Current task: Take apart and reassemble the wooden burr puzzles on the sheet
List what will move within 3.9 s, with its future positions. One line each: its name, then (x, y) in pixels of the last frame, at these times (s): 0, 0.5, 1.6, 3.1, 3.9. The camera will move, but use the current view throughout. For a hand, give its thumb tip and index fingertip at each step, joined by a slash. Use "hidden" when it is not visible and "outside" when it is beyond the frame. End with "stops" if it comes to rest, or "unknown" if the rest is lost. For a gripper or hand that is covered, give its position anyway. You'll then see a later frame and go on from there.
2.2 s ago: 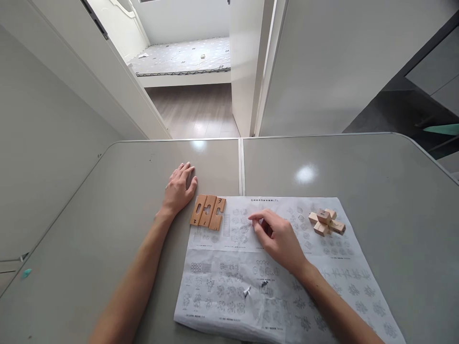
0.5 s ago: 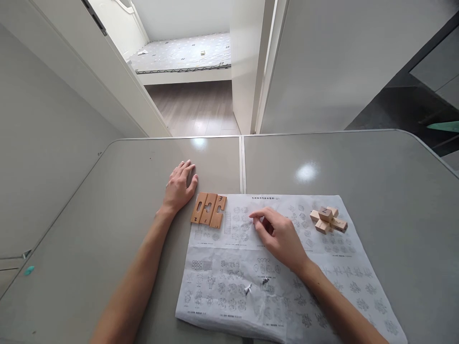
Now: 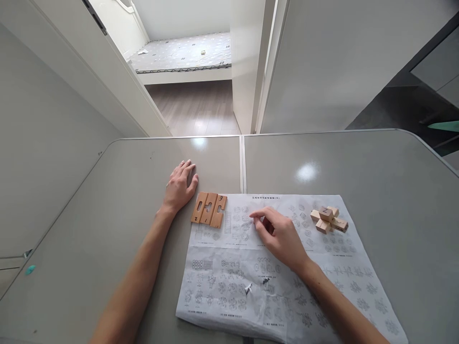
left hand: (197, 176)/(197, 166) (197, 176)/(197, 166) (197, 176)/(197, 167) (199, 181)/(202, 172) (226, 225)/(231, 197)

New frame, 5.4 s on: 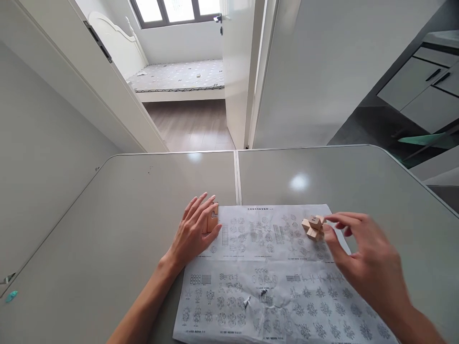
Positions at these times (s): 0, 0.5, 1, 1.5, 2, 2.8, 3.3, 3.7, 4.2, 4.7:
pale wooden burr bar with narrow notch: (314, 227) (317, 234) (284, 240) (223, 280) (225, 281) (213, 267) (208, 261) (226, 267) (240, 265) (246, 266)
pale notched wooden burr bar: (314, 227) (317, 230) (283, 237) (222, 271) (223, 271) (207, 254) (214, 263) (233, 270) (244, 266) (254, 269)
pale notched wooden burr bar marked 2: (316, 225) (316, 227) (282, 235) (230, 269) (235, 274) (222, 253) (221, 262) (238, 270) (252, 269) (261, 271)
left hand: (219, 224)/(221, 206) (245, 273)/(257, 261) (250, 289)/(251, 250) (236, 318)/(238, 250) (240, 321)/(237, 253) (231, 293)/(213, 239) (196, 252)/(231, 244) (215, 252)/(251, 255) (227, 242)/(267, 256) (234, 246)/(271, 256)
right hand: (326, 228)/(324, 222) (328, 236)/(334, 232) (289, 233)/(299, 240) (227, 278)/(237, 288) (228, 284)/(241, 304) (223, 255)/(214, 257) (212, 268)/(201, 241) (226, 272)/(220, 251) (238, 275)/(234, 244) (246, 272)/(242, 248)

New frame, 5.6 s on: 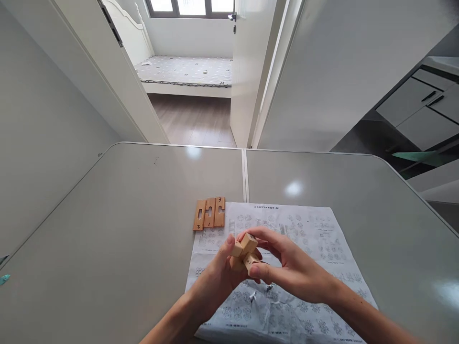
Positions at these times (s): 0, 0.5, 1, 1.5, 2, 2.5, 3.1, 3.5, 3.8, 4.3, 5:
pale wooden burr bar with narrow notch: (247, 247) (231, 241) (234, 243) (236, 252) (233, 253) (237, 247) (235, 225) (226, 228) stops
pale notched wooden burr bar: (248, 256) (231, 245) (230, 239) (237, 246) (232, 241) (236, 244) (241, 260) (234, 259) (236, 263) (229, 252) (223, 246)
pale notched wooden burr bar marked 2: (243, 253) (225, 250) (227, 252) (234, 256) (223, 265) (229, 255) (236, 256) (230, 253) (226, 251) (218, 242) (215, 239)
left hand: (236, 234)/(262, 251) (239, 259)/(241, 241) (248, 258)/(238, 260) (247, 260)/(236, 271) (239, 259)/(226, 271) (240, 260)/(222, 266) (235, 268)/(245, 248) (239, 266)/(239, 263) (232, 253)/(235, 254) (219, 241)/(228, 242) (207, 237)/(215, 243)
right hand: (246, 266)/(239, 249) (233, 253)/(225, 234) (235, 247)/(236, 246) (242, 244)/(245, 257) (239, 244)/(241, 258) (246, 234)/(246, 252) (242, 219)/(242, 228) (228, 219)/(233, 229) (230, 222)/(234, 227) (219, 270)/(212, 238) (212, 257)/(213, 232)

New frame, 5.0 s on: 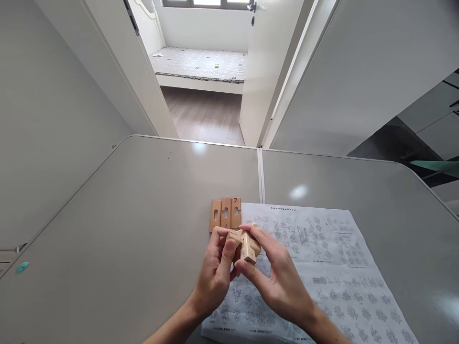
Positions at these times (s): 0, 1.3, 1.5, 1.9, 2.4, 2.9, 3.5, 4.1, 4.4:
pale notched wooden burr bar: (247, 248) (264, 276) (263, 267) (253, 244) (259, 246) (255, 251) (255, 254) (277, 218) (266, 216)
pale notched wooden burr bar marked 2: (239, 240) (268, 274) (267, 267) (261, 247) (261, 244) (259, 241) (241, 227) (238, 233) (239, 235)
left hand: (232, 238)/(237, 244) (256, 264)/(251, 277) (255, 256)/(249, 274) (255, 254)/(261, 259) (260, 260)/(250, 275) (255, 255)/(256, 264) (242, 237)/(236, 254) (238, 237)/(228, 252) (241, 240)/(230, 254)
right hand: (237, 259)/(236, 232) (261, 298)/(252, 265) (261, 288)/(252, 249) (260, 254)/(269, 275) (270, 243)/(280, 277) (267, 238)/(274, 273) (265, 246)/(277, 289) (280, 223)/(289, 243) (269, 223)/(277, 239)

